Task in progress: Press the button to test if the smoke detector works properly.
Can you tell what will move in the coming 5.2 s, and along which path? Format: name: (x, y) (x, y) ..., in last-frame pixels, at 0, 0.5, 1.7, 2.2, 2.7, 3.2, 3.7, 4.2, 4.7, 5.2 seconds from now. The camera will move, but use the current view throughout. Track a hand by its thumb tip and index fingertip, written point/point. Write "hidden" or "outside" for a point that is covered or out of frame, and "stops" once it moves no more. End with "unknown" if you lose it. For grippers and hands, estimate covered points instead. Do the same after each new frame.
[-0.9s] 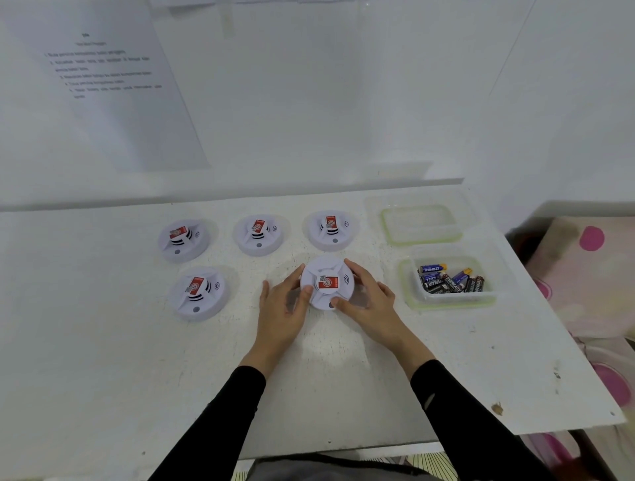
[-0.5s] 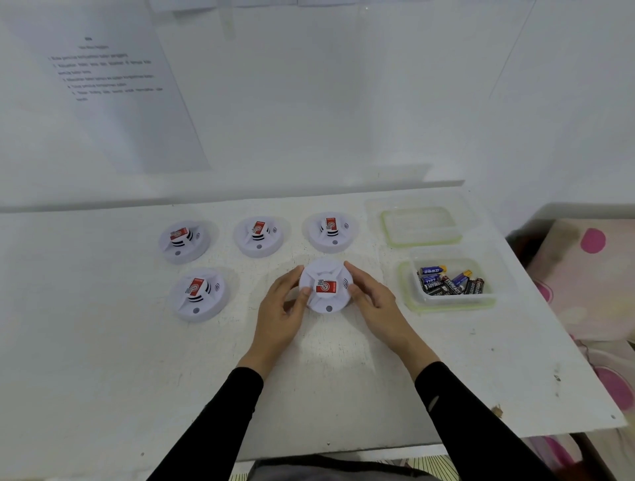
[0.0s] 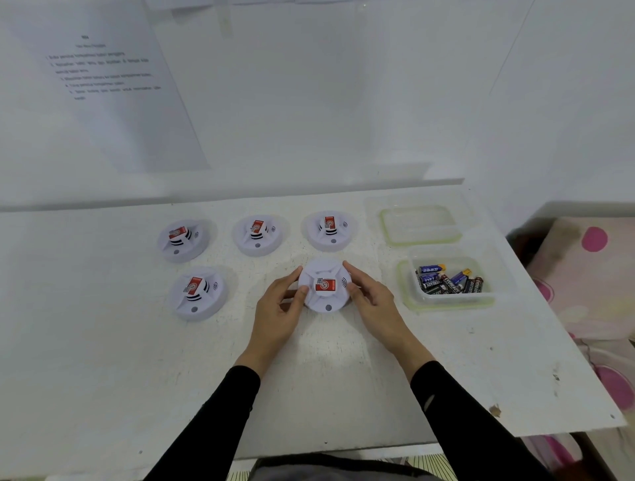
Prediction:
white round smoke detector: (325, 285) (326, 285) (312, 289) (317, 288) stops
left hand: (304, 287)/(301, 266) (304, 287)/(301, 266) (289, 284)/(291, 273) (210, 275)/(225, 258) (175, 289)/(179, 283) (179, 291)/(183, 278) stops
right hand: (347, 283)/(341, 263) (347, 282)/(341, 261) (336, 285)/(330, 275) (276, 295)/(257, 281) (205, 293)/(227, 272) (200, 305)/(220, 273) (201, 306)/(220, 274) (198, 303)/(218, 272) (198, 304)/(219, 273) (223, 290)/(222, 274)

